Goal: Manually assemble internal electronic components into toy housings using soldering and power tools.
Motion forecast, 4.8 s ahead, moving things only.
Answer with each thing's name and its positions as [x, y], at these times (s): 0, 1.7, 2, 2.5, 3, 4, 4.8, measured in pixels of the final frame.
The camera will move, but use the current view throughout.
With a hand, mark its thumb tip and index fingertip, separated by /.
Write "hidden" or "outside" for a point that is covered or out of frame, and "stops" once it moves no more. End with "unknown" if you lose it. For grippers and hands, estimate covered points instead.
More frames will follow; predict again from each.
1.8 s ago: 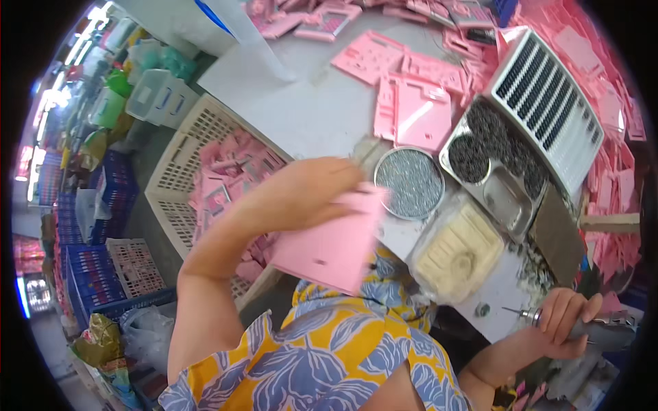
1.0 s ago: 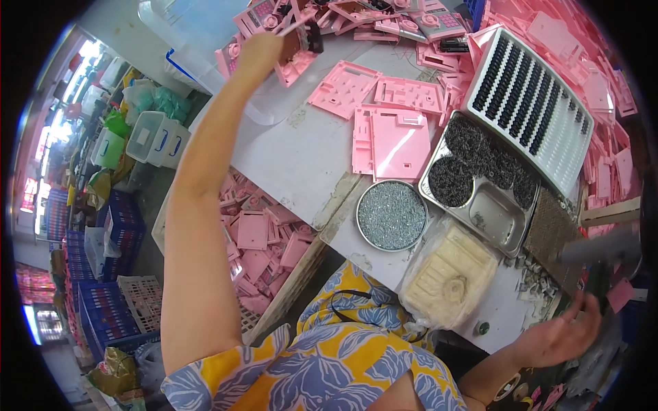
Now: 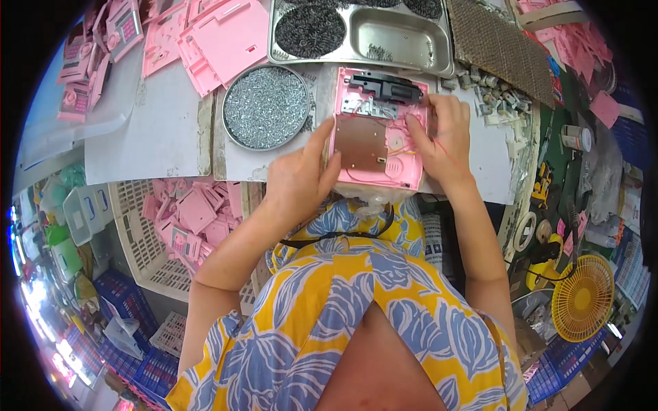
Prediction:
white plastic latch with spring: hidden hidden hidden hidden hidden [498, 129] [463, 158]
left hand: [333, 157]/[329, 119] [336, 189]/[340, 175] [337, 193]/[341, 181] [338, 192]/[340, 180] [333, 188]/[338, 176] [338, 169]/[345, 155] [404, 121]/[411, 125]
right hand: [406, 120]/[424, 98] [420, 107]/[422, 97] outside unknown

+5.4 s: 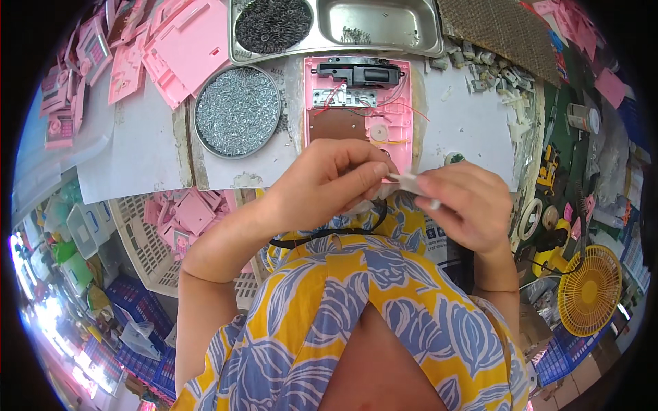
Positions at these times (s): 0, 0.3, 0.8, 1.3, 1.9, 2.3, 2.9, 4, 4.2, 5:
white plastic latch with spring: [413, 185] [468, 160] [405, 136] [390, 133] stops
small silver motor: hidden hidden hidden hidden hidden [447, 107] [492, 111] [496, 123] [497, 125] [465, 165]
left hand: [384, 168]/[393, 177] [401, 156]/[398, 150] [352, 160]/[357, 150] [360, 158]/[362, 150] [358, 162]/[365, 147] [436, 106]/[427, 96] [463, 58]/[471, 47] [372, 149]/[381, 140] [364, 163]/[376, 154] [369, 174]/[379, 165]
right hand: [418, 200]/[421, 179] [464, 173]/[460, 148] [417, 150]/[420, 132] [400, 145]/[401, 126] [462, 108]/[462, 92] [447, 116]/[451, 95] [476, 124]/[490, 95] [483, 120]/[490, 122] [493, 130]/[497, 132] [462, 177]/[465, 153]

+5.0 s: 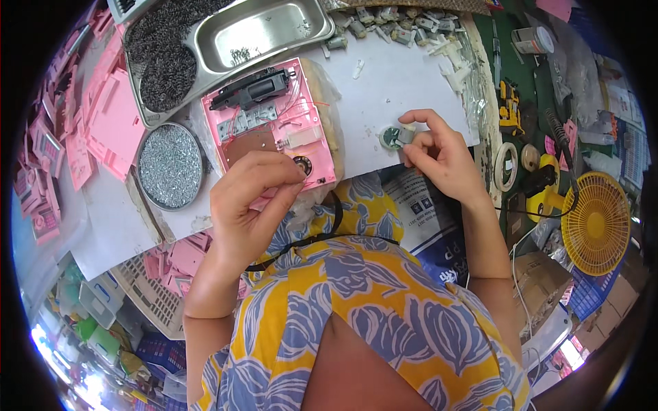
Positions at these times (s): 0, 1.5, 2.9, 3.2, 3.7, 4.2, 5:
small silver motor: [406, 136] [332, 187] [335, 203] [324, 193] [314, 178] [315, 163] [361, 113]
left hand: [293, 186]/[295, 175] [310, 199]/[299, 184] [307, 206]/[303, 197] [298, 203]/[299, 189] [289, 185]/[286, 177] [295, 174]/[287, 167] [278, 118]/[272, 112]
right hand: [407, 149]/[402, 123] [330, 202]/[323, 162] [331, 208]/[317, 187] [335, 195]/[315, 188] [325, 191]/[310, 169] [328, 173]/[314, 161] [361, 130]/[357, 102]

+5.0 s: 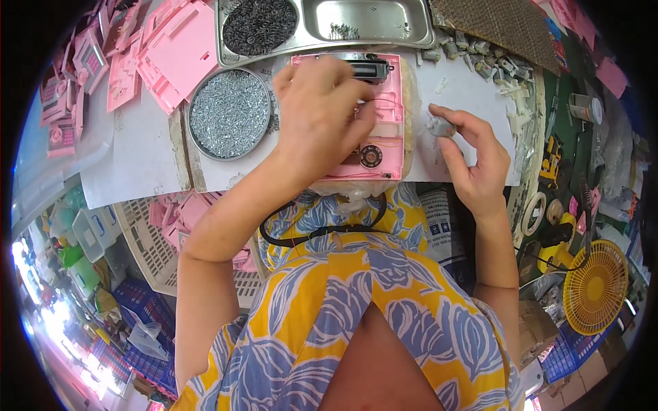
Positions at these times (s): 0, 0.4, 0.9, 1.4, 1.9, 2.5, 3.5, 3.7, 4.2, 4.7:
small silver motor: [441, 126] [390, 99] stops
black soldering iron: hidden hidden hidden hidden hidden hidden [440, 102] [437, 100] [451, 120] [469, 175]
left hand: [363, 103]/[360, 96] [333, 100]/[328, 93] [348, 91]/[344, 78] [359, 124]/[361, 110] [375, 111]/[383, 94] [346, 100]/[351, 96] [375, 114]/[374, 107] [380, 116]/[376, 111] [376, 108]/[374, 107] [379, 109]/[378, 99]
right hand: [434, 141]/[441, 115] [397, 109]/[398, 91] [366, 106]/[365, 94] [384, 110]/[385, 102] [400, 116]/[400, 109] [562, 193]/[565, 189] [392, 117]/[424, 64] [391, 111]/[419, 62] [413, 127]/[446, 96] [452, 165]/[461, 146]

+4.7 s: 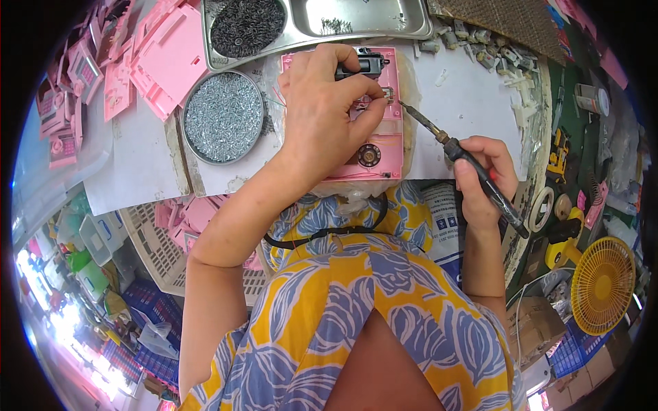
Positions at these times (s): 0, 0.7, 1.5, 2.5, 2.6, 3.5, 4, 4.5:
black soldering iron: [473, 172] [465, 165] [469, 166] [459, 160] [464, 160] [494, 155] [441, 92] [396, 61]
left hand: [376, 105]/[374, 94] [374, 106]/[372, 95] [374, 104]/[371, 96] [377, 100]/[372, 92] [377, 100]/[374, 92] [298, 120]/[292, 109] [342, 88]/[337, 84] [343, 96]/[339, 91]
right hand: [455, 162]/[464, 142] [446, 157]/[455, 135] [448, 159]/[461, 138] [439, 156]/[450, 135] [442, 156]/[455, 135] [474, 145]/[489, 123] [410, 108]/[429, 57] [362, 85]/[363, 23]

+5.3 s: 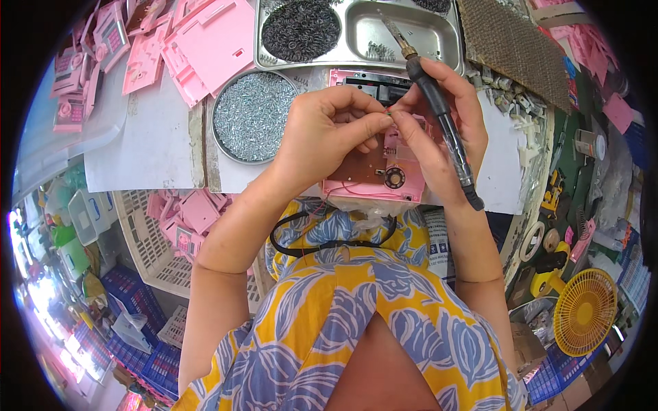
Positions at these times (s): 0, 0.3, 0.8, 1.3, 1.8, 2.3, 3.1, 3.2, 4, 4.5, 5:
black soldering iron: [434, 100] [467, 128] [478, 173] [466, 167] [470, 173] [468, 167] [466, 157] [468, 161] [500, 184] [517, 181] [445, 149]
left hand: [385, 119]/[381, 116] [383, 111]/[374, 106] [381, 111]/[368, 106] [381, 112]/[368, 108] [381, 109]/[367, 106] [382, 108]/[370, 105] [382, 108]/[370, 107] [382, 107]/[369, 106] [383, 117]/[373, 104] [397, 165]/[401, 157] [398, 161]/[395, 154]
right hand: [398, 113]/[420, 62] [424, 125]/[457, 85] [456, 168]/[467, 145] [441, 163]/[451, 142] [444, 168]/[450, 149] [446, 163]/[449, 146] [442, 155]/[444, 135] [444, 159]/[447, 139] [480, 179]/[491, 158] [485, 182]/[506, 151] [418, 159]/[432, 119]

